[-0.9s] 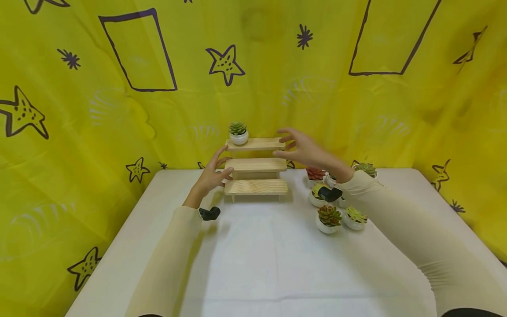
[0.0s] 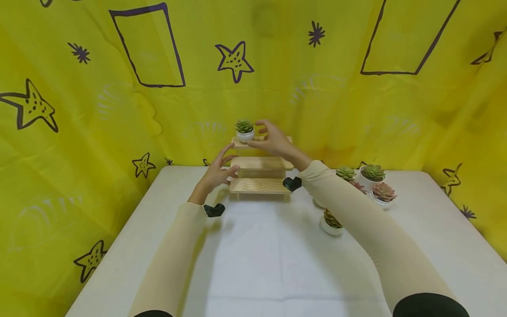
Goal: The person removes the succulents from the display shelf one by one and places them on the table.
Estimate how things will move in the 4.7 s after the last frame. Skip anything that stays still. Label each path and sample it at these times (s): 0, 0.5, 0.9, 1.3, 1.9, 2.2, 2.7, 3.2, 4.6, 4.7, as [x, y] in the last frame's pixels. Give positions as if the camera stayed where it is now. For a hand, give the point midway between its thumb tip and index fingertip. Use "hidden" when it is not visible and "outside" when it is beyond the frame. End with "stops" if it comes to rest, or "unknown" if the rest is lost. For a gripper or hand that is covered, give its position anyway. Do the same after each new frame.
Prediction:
green succulent in white round pot: [245, 131] [245, 131] [245, 131] [246, 131] [248, 131] [250, 129] [260, 131] [285, 140] [343, 162] [347, 165]
right hand: [255, 133] [253, 131] [250, 133] [250, 134] [253, 133] [254, 131] [264, 134] [291, 142] [350, 165] [354, 167]

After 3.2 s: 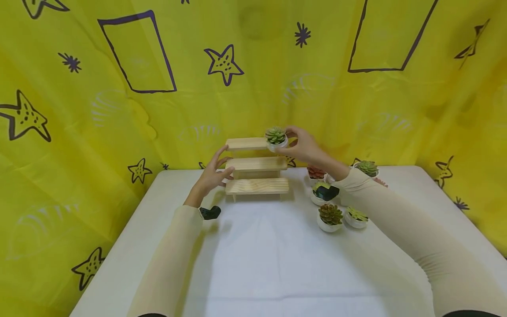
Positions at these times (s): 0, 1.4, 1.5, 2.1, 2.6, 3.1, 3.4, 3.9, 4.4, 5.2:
green succulent in white round pot: [276, 140] [334, 160] [338, 162] [361, 175] [381, 189] [389, 197] [391, 201] [390, 207] stops
right hand: [282, 142] [341, 162] [345, 164] [369, 177] [388, 190] [398, 201] [399, 206] [397, 210] [395, 212] [395, 214]

